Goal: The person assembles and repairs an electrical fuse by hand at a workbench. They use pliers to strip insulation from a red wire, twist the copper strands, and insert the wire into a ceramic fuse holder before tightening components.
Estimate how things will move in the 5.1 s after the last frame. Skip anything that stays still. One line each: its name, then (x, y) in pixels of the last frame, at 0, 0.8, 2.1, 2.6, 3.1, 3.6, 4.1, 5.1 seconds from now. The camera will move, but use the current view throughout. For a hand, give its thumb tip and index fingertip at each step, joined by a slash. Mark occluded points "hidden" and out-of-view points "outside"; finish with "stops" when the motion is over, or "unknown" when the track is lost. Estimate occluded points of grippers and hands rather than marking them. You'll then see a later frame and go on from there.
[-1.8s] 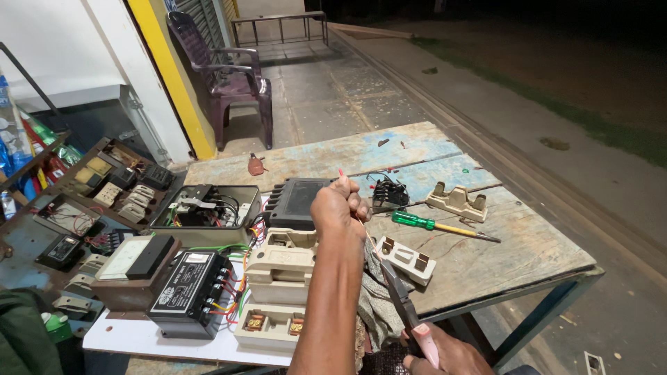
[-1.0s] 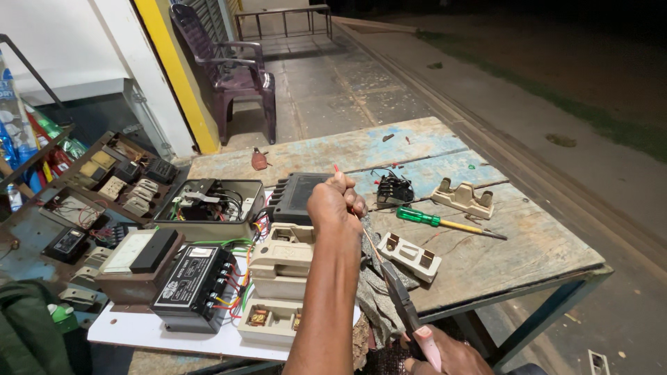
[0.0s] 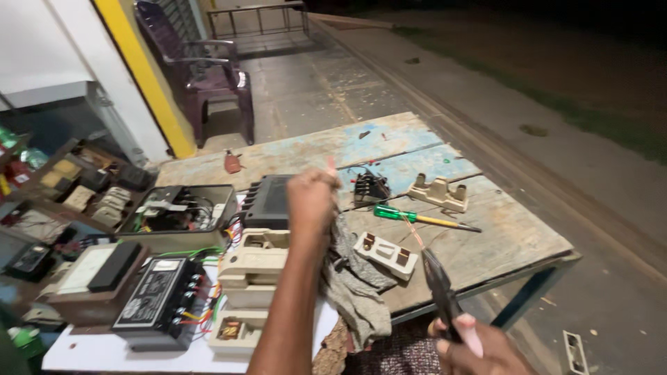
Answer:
pink-handled pliers: (446, 302) (451, 283) (442, 252) stops
stranded copper wire: (415, 232) (410, 241) (436, 267) (433, 253) (423, 272) (414, 286) (414, 293) (411, 297)
left hand: (334, 171)/(338, 185) (403, 210)/(415, 215) (427, 283)/(432, 290) (422, 293)/(425, 300) (417, 296)/(423, 298) (409, 298)/(414, 298) (410, 307)/(410, 306) (407, 305)/(410, 309)
right hand: (441, 341)/(441, 329) (449, 316)/(452, 306) (445, 250)/(435, 256) (439, 259)/(427, 260) (426, 284)/(417, 283) (423, 288)/(415, 293) (421, 286)/(416, 292) (418, 299)/(414, 303)

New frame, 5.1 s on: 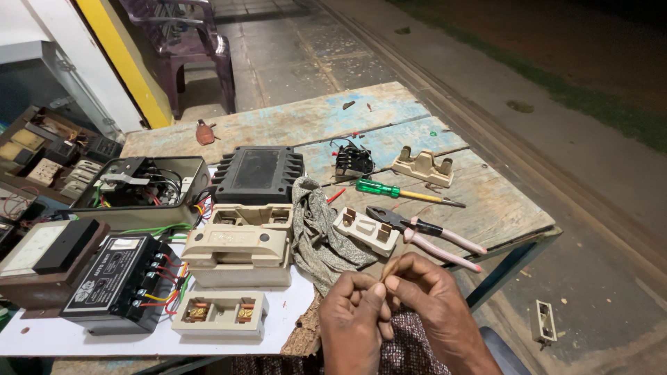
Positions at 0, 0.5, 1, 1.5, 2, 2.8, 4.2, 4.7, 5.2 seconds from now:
stranded copper wire: (385, 276) (381, 277) (388, 280) (383, 283) (393, 286) (388, 285) (387, 286) (381, 291) (388, 291)
left hand: (380, 284)/(383, 289) (370, 282)/(375, 290) (384, 293)/(392, 299) (372, 291)/(384, 299) (381, 296)/(391, 305) (382, 295)/(392, 297) (375, 296)/(382, 305) (375, 299)/(381, 306) (380, 303)/(384, 313)
right hand: (392, 279)/(388, 282) (394, 277)/(387, 281) (395, 282)/(393, 282) (393, 284)/(397, 287) (411, 267)/(403, 275) (402, 283)/(391, 282) (402, 279)/(407, 284) (390, 294)/(391, 294) (398, 284)/(404, 289)

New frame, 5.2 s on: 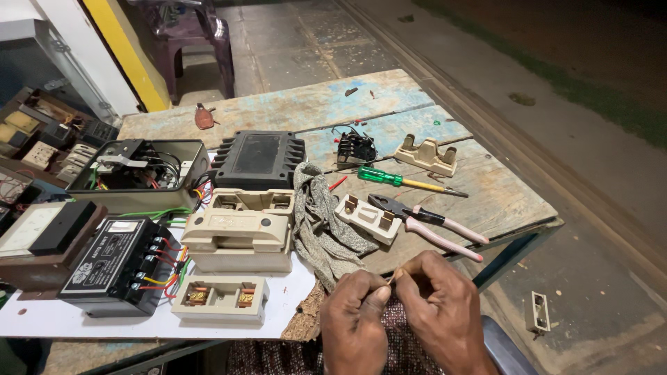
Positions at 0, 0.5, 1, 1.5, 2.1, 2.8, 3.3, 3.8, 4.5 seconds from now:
left hand: (382, 292)/(386, 301) (380, 289)/(382, 298) (383, 292)/(385, 300) (379, 288)/(384, 286) (381, 289)/(388, 292) (375, 287)/(383, 294) (380, 293)/(386, 305) stops
right hand: (401, 273)/(407, 278) (393, 281)/(396, 284) (402, 271)/(408, 281) (392, 284)/(388, 281) (392, 282)/(386, 279) (397, 278)/(398, 276) (399, 275)/(401, 276) (388, 282)/(385, 284) (389, 279)/(388, 281)

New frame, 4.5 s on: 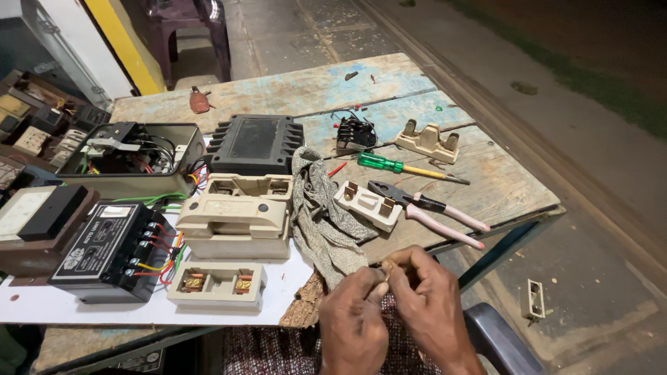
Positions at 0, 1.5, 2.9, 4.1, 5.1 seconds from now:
stranded copper wire: (386, 276) (403, 280) (361, 289) (345, 282) (395, 285)
left hand: (373, 287)/(384, 292) (391, 297)/(393, 270) (373, 284)/(385, 296) (367, 282)/(378, 294) (389, 292)/(400, 300)
right hand: (390, 267)/(389, 269) (426, 250)/(419, 251) (395, 279)/(376, 279) (483, 236)/(467, 242) (421, 265)/(409, 275)

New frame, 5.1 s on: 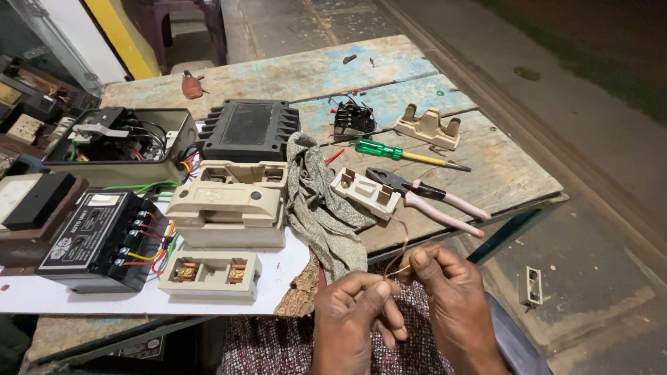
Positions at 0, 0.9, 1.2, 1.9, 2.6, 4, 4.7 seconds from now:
stranded copper wire: (392, 275) (400, 284) (396, 281) (393, 275) (362, 277) (391, 294) (373, 282)
single thin copper strand: hidden hidden hidden (419, 251) (432, 258) (437, 250) (433, 265)
left hand: (386, 283)/(397, 290) (382, 294)/(393, 293) (374, 279)/(386, 281) (385, 279)/(391, 280) (372, 272)/(374, 277) (387, 280)/(390, 285) (374, 272)/(376, 288)
right hand: (419, 255)/(407, 265) (411, 248)/(409, 260) (411, 266)/(412, 286) (416, 264)/(413, 281) (429, 266)/(417, 282) (432, 258)/(416, 275) (419, 275)/(404, 292)

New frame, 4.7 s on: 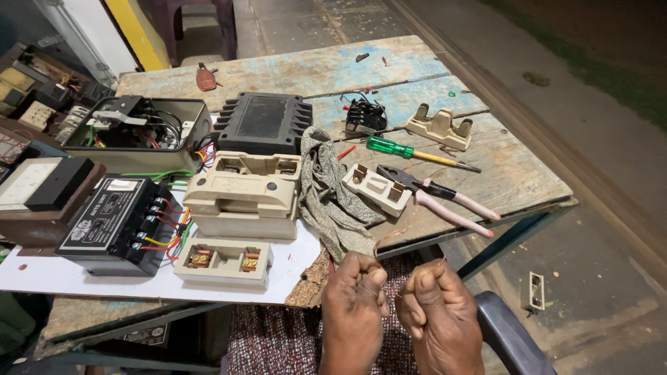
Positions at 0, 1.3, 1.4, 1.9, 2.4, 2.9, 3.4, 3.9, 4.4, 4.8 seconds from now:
stranded copper wire: (381, 277) (364, 257) (359, 263) (406, 264) (421, 291) (382, 242) (375, 214) (376, 226) stops
single thin copper strand: (442, 262) (451, 265) (456, 262) (479, 250) (477, 249) (463, 224) (455, 140) hidden hidden hidden
left hand: (382, 267)/(384, 283) (357, 272)/(363, 274) (341, 276)/(351, 269) (389, 292)/(394, 294) (405, 305)/(399, 306) (387, 255)/(380, 267) (380, 224)/(383, 225) (380, 236)/(380, 244) (383, 240)/(382, 248) (385, 238)/(385, 249)
right hand: (428, 272)/(412, 288) (443, 273)/(424, 291) (459, 270)/(439, 291) (476, 258)/(467, 277) (467, 257)/(451, 272) (471, 227)/(460, 237) (453, 143)/(450, 155) (439, 155)/(445, 152) (442, 162)/(445, 159) (465, 170)/(456, 154)

